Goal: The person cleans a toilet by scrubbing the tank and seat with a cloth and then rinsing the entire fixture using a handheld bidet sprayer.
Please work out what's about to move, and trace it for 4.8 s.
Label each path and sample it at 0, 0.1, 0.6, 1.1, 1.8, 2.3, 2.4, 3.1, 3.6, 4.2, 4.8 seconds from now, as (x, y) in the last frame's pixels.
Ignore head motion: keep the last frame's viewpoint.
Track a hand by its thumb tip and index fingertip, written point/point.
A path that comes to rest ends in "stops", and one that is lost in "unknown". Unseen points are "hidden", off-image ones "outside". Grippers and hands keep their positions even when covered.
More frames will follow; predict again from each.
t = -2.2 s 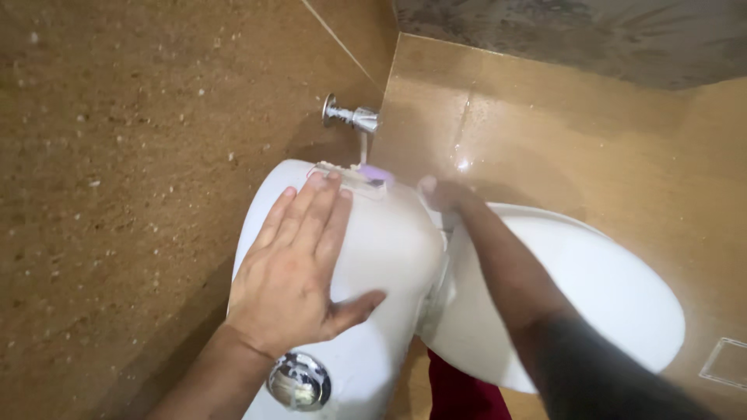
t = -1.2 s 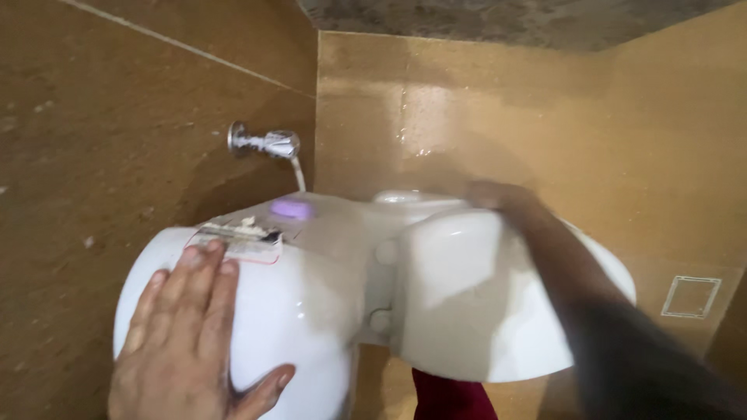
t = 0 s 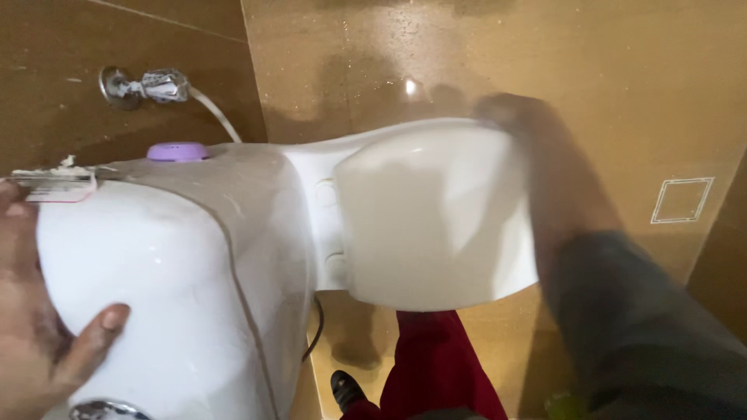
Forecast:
pink and white cleaning cloth: hidden hidden hidden (464, 108) (543, 162) (489, 296) (483, 303) outside outside hidden hidden
left hand: (130, 285)/(47, 210) (165, 295)/(63, 211) (473, 209)/(476, 135) (469, 212)/(466, 142) (456, 214)/(449, 146) (454, 217)/(448, 146) (454, 216)/(448, 150) outside outside outside outside
right hand: (464, 129)/(462, 129) (436, 131)/(434, 131) (567, 142)/(561, 144) (468, 113)/(463, 110) (549, 172)/(536, 179) (493, 271)/(476, 271) (495, 278)/(476, 276) outside outside outside (249, 418)/(247, 408)

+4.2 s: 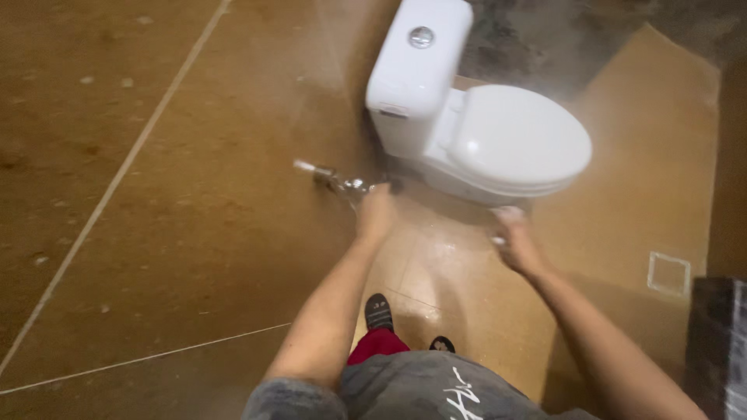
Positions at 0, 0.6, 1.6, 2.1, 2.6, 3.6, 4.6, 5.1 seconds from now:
chrome handheld bidet sprayer: (329, 180) (356, 186) (415, 79) (418, 61) (421, 63) (525, 9) outside (501, 5)
left hand: (388, 198)/(390, 191) (342, 184)/(344, 169) (414, 63)/(428, 70) (420, 38)/(439, 45) (417, 23)/(432, 22) (527, 33)/(511, 44) (510, 17)/outside (504, 21)/(496, 22)
right hand: (498, 235)/(497, 212) (357, 200)/(355, 200) (421, 96)/(425, 103) (416, 80)/(423, 85) (422, 83)/(425, 82) outside outside outside

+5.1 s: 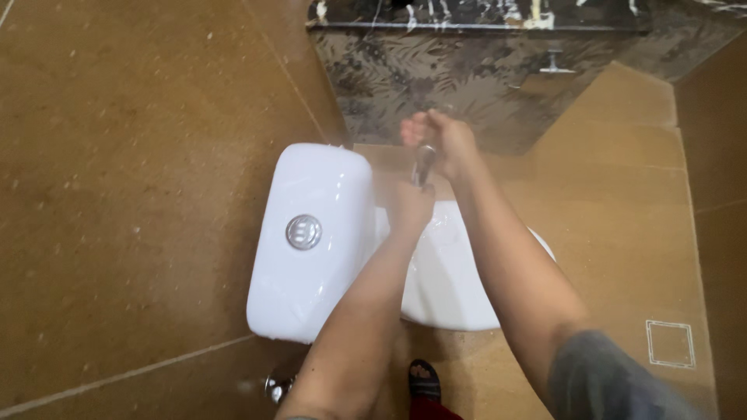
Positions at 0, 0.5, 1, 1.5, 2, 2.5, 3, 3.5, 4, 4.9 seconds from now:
chrome handheld bidet sprayer: (423, 166) (296, 318) outside (236, 397) outside stops
left hand: (429, 188)/(421, 183) (291, 307)/(305, 306) outside outside outside outside outside outside outside outside
right hand: (435, 108)/(415, 115) (264, 360)/(266, 334) outside (243, 403)/(242, 395) outside outside outside outside outside outside

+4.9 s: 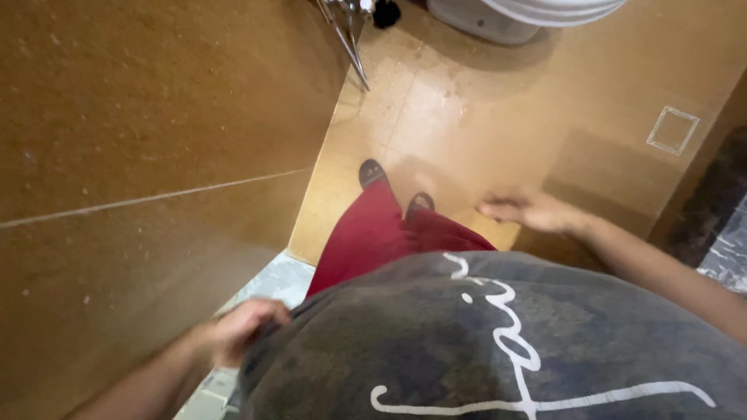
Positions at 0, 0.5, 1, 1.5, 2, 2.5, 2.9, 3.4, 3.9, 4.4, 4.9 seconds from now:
chrome handheld bidet sprayer: (338, 21) (338, 21) (338, 21) outside (399, 7) outside outside outside outside (521, 50) (510, 90)
left hand: (284, 315)/(299, 326) (303, 123)/(306, 129) (316, 46)/(309, 29) (337, 24)/outside (409, 30)/(405, 10) outside outside outside outside outside (476, 6)/(480, 36)
right hand: (486, 211)/(481, 207) (421, 72)/(423, 72) (353, 23)/(359, 1) (322, 10)/outside (386, 44)/(394, 30) outside outside outside/(431, 9) outside/(479, 25) (497, 52)/(501, 81) (488, 90)/(490, 113)

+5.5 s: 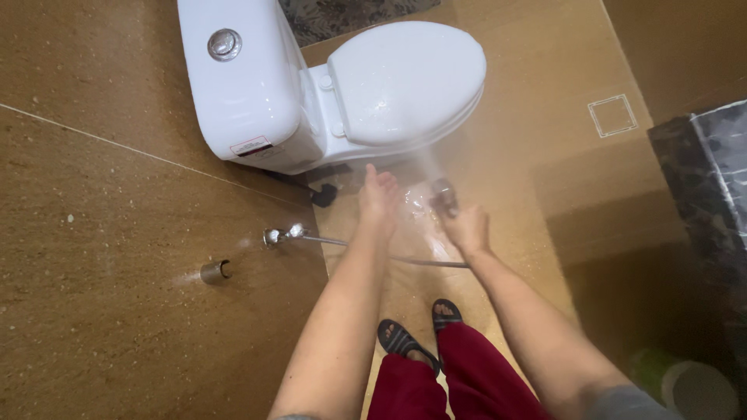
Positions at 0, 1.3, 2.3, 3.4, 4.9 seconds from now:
chrome handheld bidet sprayer: (446, 198) (465, 193) (355, 227) (323, 121) outside
left hand: (368, 168)/(388, 174) (346, 190)/(366, 195) (283, 215)/(309, 217) (264, 95)/(288, 109) (262, 35)/(252, 23)
right hand: (430, 200)/(450, 222) (448, 200)/(469, 214) (348, 228)/(357, 226) (320, 122)/(325, 115) outside

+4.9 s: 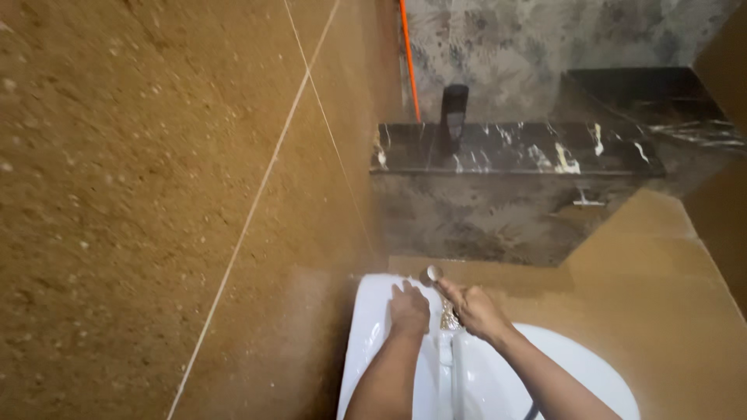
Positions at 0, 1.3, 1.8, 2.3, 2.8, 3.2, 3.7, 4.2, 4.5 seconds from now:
chrome handheld bidet sprayer: (439, 281) (456, 270) (471, 276) (490, 300) (520, 357) outside outside outside outside
left hand: (424, 314)/(419, 293) (419, 346)/(402, 308) (414, 345)/(398, 307) (412, 339)/(397, 302) (414, 336)/(393, 285) (479, 356)/(480, 339) outside outside outside
right hand: (442, 275)/(444, 296) (453, 258)/(472, 304) (475, 264)/(482, 303) (497, 290)/(497, 330) (522, 358)/(519, 373) outside outside outside outside

